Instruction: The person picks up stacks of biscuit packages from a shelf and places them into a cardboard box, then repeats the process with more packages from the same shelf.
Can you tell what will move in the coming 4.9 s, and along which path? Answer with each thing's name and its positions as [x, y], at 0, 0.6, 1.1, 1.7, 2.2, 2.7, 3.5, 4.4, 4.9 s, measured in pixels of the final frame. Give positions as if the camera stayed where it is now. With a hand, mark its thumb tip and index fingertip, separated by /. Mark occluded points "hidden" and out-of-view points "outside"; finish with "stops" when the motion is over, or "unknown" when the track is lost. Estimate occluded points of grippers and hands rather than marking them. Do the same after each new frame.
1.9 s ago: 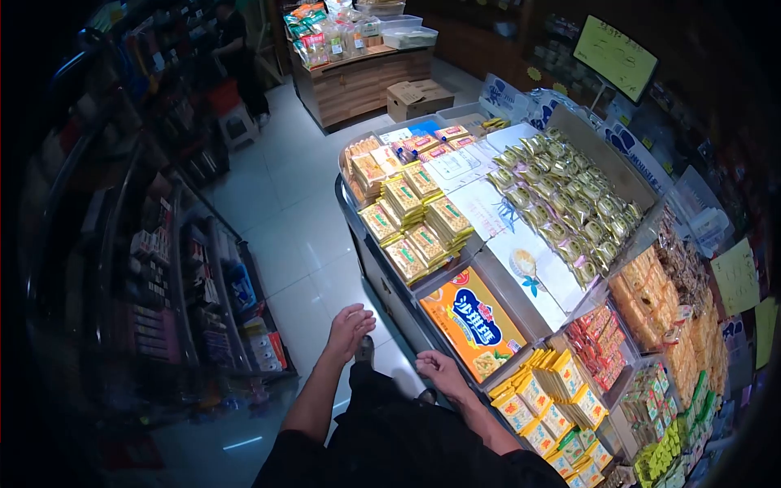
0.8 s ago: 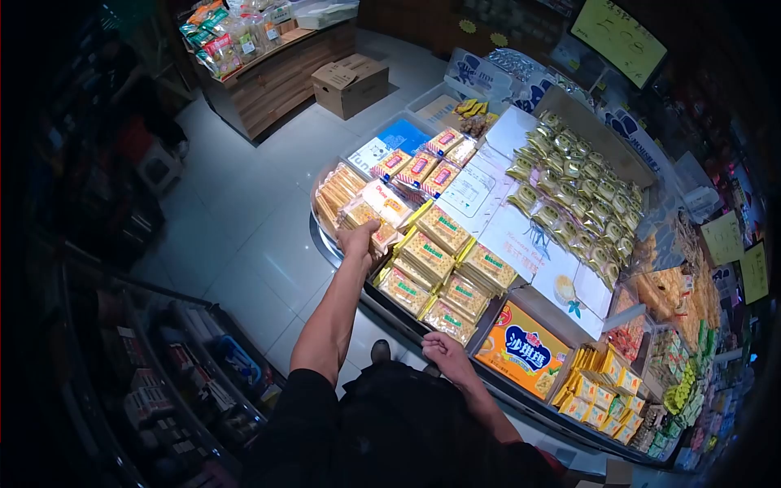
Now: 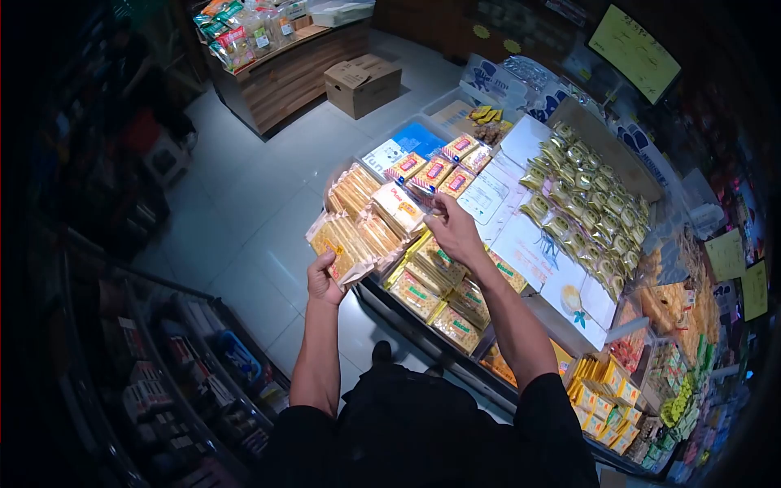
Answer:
stack of clear-wrapped cracker packs: [340, 248] [357, 222] [375, 213] [373, 214] [356, 210] [345, 202] [591, 404] outside outside
left hand: [333, 255]/[341, 234] [353, 235]/[362, 214] [375, 220]/[381, 204] [364, 216]/[374, 202] [338, 220]/[351, 204] [310, 233]/[337, 195] [522, 351]/[553, 331] outside outside
right hand: [430, 216]/[435, 203] [400, 205]/[413, 203] [395, 205]/[405, 214] [389, 204]/[397, 207] [370, 207]/[385, 195] [369, 210]/[387, 171] [588, 408]/[604, 371] outside outside

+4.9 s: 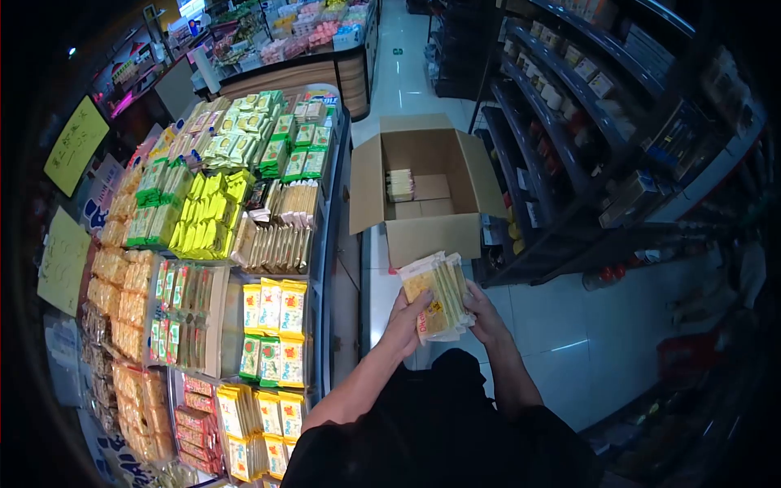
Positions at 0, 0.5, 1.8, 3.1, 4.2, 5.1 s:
stack of clear-wrapped cracker packs: [436, 296] [440, 183] [403, 205] stops
left hand: [428, 293]/[431, 281] [430, 183]/[431, 179] [393, 201]/[397, 205] [397, 216]/[397, 216] [396, 221]/[402, 221] [394, 214]/[394, 217]
right hand: [464, 296]/[455, 279] [459, 174]/[451, 165] [408, 195]/[401, 192] [406, 205]/[410, 194] [406, 204]/[420, 197] [413, 210]/[426, 206]

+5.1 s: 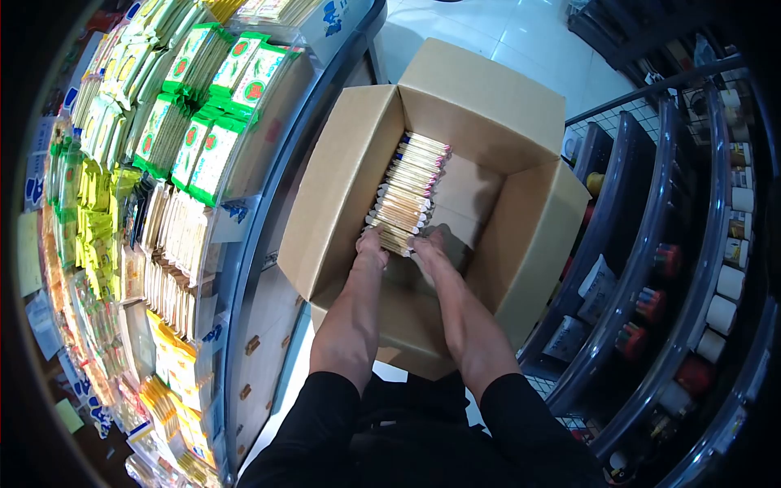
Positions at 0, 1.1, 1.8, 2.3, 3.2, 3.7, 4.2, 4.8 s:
left hand: [378, 225]/[380, 224] [379, 224]/[378, 226] [361, 373]/[382, 361] [233, 477]/[239, 477] unknown
right hand: [407, 240]/[437, 229] [397, 238]/[415, 235] [460, 210]/[467, 193] [264, 419]/[263, 411] [245, 466]/[243, 460] [251, 481]/[249, 477] outside [188, 476]/[185, 463]

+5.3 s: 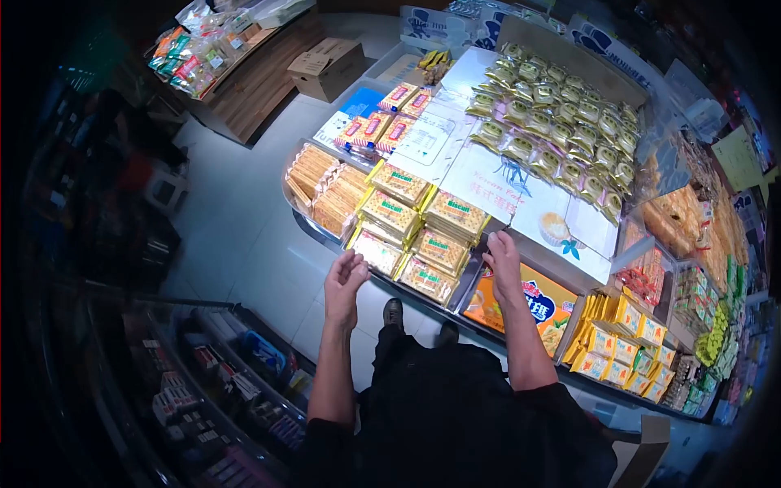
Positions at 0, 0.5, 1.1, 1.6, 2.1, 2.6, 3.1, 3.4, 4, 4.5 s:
stack of yellow Biscuit packs: [455, 216] [455, 216] [456, 214] [455, 213] [456, 215] [456, 214] [454, 210] [456, 212] [469, 220] [480, 242]
left hand: [365, 270]/[358, 253] [375, 172]/[365, 168] [386, 176]/[393, 179] [387, 174]/[391, 179] [389, 178]/[394, 177] [387, 175]/[393, 178] [389, 174]/[392, 176] [384, 176]/[387, 175] [372, 205]/[367, 194] [377, 210]/[374, 201]
right hand: [493, 235]/[495, 232] [483, 230]/[485, 231] [465, 221]/[470, 220] [463, 218]/[465, 216] [464, 217]/[469, 215] [461, 217]/[467, 216] [459, 215]/[469, 212] [462, 215]/[473, 215] [481, 222]/[486, 219] [499, 253]/[495, 238]

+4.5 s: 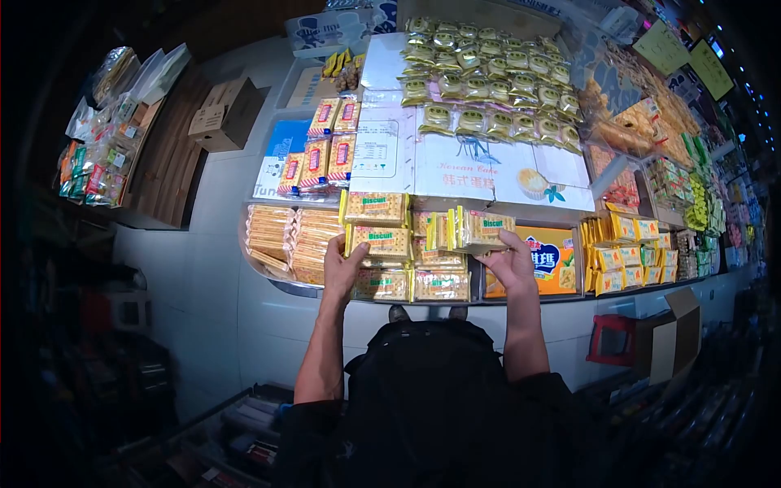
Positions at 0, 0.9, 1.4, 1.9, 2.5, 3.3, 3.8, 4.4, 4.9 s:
stack of yellow Biscuit packs: [480, 231] [437, 236] [430, 235] [442, 233] [484, 224] [439, 213] [465, 223] hidden hidden
left hand: [364, 245]/[354, 236] [374, 253]/[360, 239] [367, 252]/[352, 239] [354, 246]/[341, 237] [352, 239]/[331, 226] [359, 222]/[353, 207] [331, 218]/[322, 204] [605, 353]/[609, 332] [633, 398]/[631, 395]
right hand: [503, 233]/[489, 219] [457, 239]/[447, 224] [449, 238]/[438, 224] [464, 237]/[450, 221] [503, 228]/[496, 215] [452, 215]/[461, 206] [529, 261]/[533, 256] [598, 359]/[594, 358] [592, 416]/[589, 416]

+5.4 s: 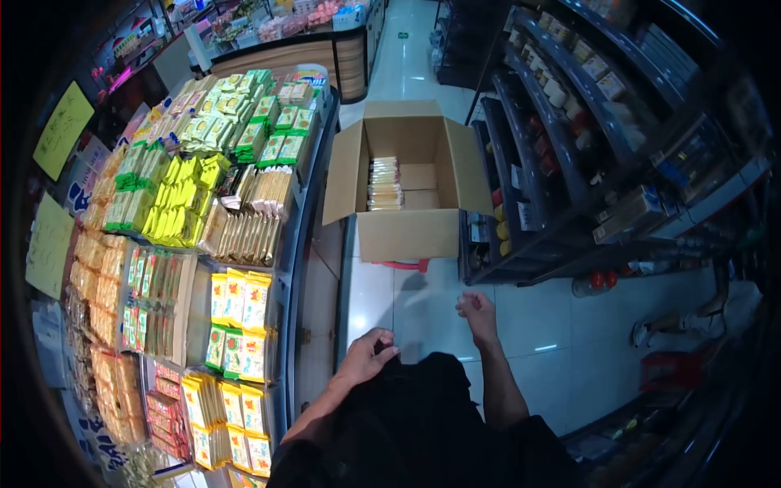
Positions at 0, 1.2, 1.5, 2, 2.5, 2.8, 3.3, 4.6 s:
left hand: [395, 351]/[390, 339] [380, 266]/[372, 264] [376, 259]/[369, 256] [377, 260]/[370, 258] [378, 262]/[370, 262] [379, 262]/[371, 263] [382, 264]/[374, 263] [378, 207]/[379, 216]
right hand: [461, 300]/[462, 294] [384, 215]/[377, 192] [384, 209]/[379, 189] [386, 213]/[379, 196] [384, 211]/[379, 195] [385, 213]/[380, 198] [383, 211]/[376, 193] [388, 177]/[390, 156]

